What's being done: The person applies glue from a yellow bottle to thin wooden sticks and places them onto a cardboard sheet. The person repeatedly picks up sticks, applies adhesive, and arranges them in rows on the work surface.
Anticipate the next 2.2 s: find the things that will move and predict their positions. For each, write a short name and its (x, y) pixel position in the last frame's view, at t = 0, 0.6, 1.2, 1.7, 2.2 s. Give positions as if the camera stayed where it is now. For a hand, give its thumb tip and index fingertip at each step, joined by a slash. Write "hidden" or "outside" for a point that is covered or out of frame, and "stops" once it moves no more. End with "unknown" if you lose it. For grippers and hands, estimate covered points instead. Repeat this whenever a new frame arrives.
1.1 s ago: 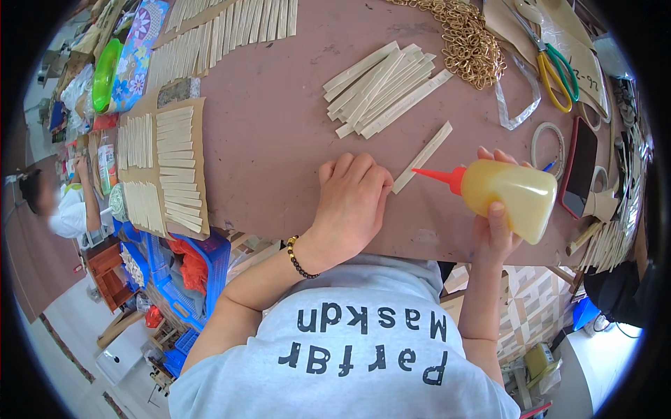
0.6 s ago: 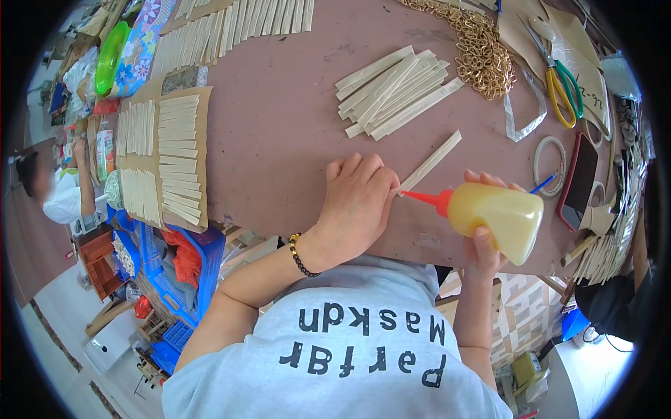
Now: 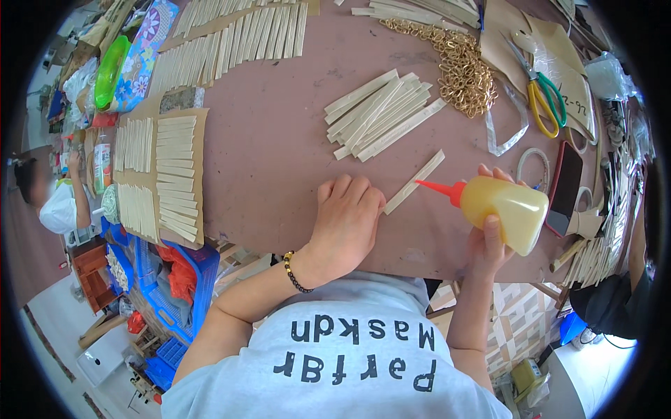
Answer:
yellow glue bottle with red nozzle: (500, 208) (514, 198) (531, 197) stops
thin flat wooden stick: (414, 182) (412, 182) (346, 54) (319, 27) (317, 30)
left hand: (374, 210)/(378, 208) (375, 213)/(377, 211) (314, 92)/(314, 91) (306, 54)/(307, 51) (304, 59)/(304, 56)
right hand: (491, 217)/(519, 178) (509, 203)/(534, 174) (539, 202)/(535, 173) stops

